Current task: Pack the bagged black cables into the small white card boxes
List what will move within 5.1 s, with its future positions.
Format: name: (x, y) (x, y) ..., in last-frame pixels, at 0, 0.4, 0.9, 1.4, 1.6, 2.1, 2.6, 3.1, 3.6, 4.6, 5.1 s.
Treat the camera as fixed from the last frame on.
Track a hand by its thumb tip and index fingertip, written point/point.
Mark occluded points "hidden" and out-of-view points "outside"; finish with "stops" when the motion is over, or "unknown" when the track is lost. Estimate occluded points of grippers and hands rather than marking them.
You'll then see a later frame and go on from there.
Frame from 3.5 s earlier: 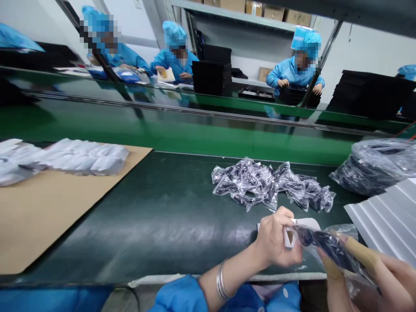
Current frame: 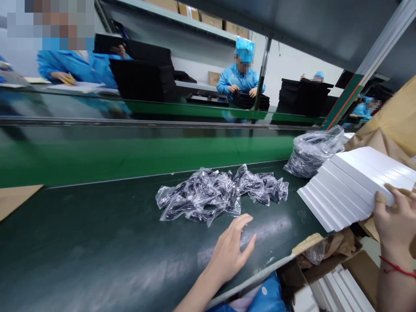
small white card box: hidden hidden hidden hidden hidden hidden hidden hidden outside (120, 252) (214, 239)
bagged black cable: (280, 190) (280, 190) (280, 190) (280, 190) (280, 190) (280, 190) (280, 190) (278, 188) (286, 195) (286, 201) (290, 207)
right hand: (377, 195)/(391, 186) (296, 200)/(290, 192) (303, 182)/(305, 167) (310, 173)/(317, 159) (302, 183)/(306, 165) (271, 218)/(258, 202) (256, 232)/(248, 213) (271, 192)/(281, 178) (282, 191)/(289, 182) (293, 190)/(286, 200) (288, 207)/(288, 194)

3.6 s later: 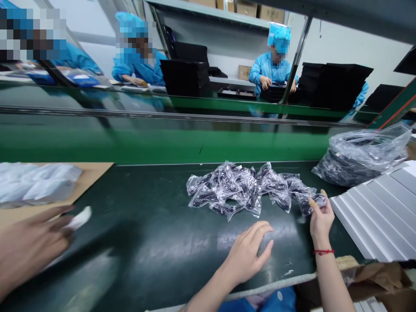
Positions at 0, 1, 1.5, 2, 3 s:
small white card box: (68, 230) (143, 253) (241, 282) (235, 258) (233, 253)
bagged black cable: (314, 203) (315, 212) (323, 226) (301, 270) (271, 243)
right hand: (309, 198)/(318, 189) (325, 200)/(314, 210) (321, 223)/(320, 206) (302, 278)/(297, 257) (291, 251)/(285, 243)

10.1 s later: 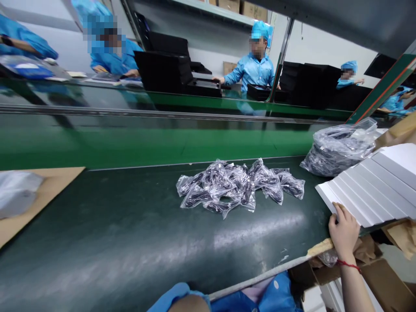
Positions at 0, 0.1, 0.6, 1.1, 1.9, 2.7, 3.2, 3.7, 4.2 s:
small white card box: hidden hidden outside outside (258, 255) (253, 242) (260, 245) (265, 242) (268, 237)
bagged black cable: (294, 186) (294, 186) (294, 186) (287, 186) (323, 207) (304, 225) (291, 238) hidden hidden
right hand: (335, 214)/(333, 204) (335, 214)/(333, 204) (335, 215)/(334, 203) (280, 195)/(274, 182) (322, 218)/(333, 206) unknown

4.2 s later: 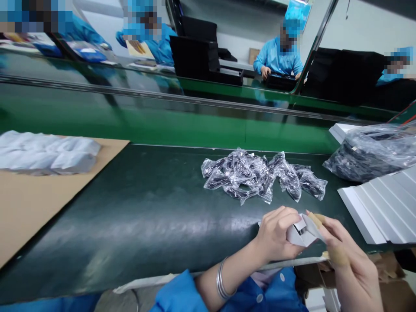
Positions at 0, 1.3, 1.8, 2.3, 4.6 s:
small white card box: (298, 231) (326, 233) (361, 212) (358, 215) (358, 215)
left hand: (315, 245)/(302, 219) (308, 249)/(314, 227) (250, 223)/(251, 207) (246, 223)/(249, 211) (232, 218)/(231, 237)
right hand: (321, 241)/(303, 224) (345, 234)/(340, 223) (364, 233)/(366, 224) (352, 217)/(343, 212) unknown

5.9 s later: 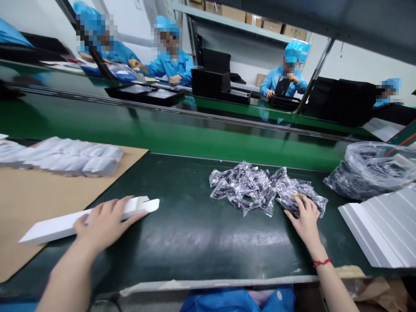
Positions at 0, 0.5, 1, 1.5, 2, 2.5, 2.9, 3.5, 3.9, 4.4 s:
small white card box: hidden (217, 216) (288, 226) (289, 224) (295, 223) (291, 224) (291, 225) (294, 225) (291, 227) (296, 229)
bagged black cable: (296, 204) (284, 201) (286, 197) (293, 204) (296, 210) (301, 219) (309, 234) (296, 232) hidden hidden
right hand: (287, 209)/(291, 197) (279, 213)/(276, 205) (276, 220)/(273, 213) (290, 216)/(287, 209) unknown

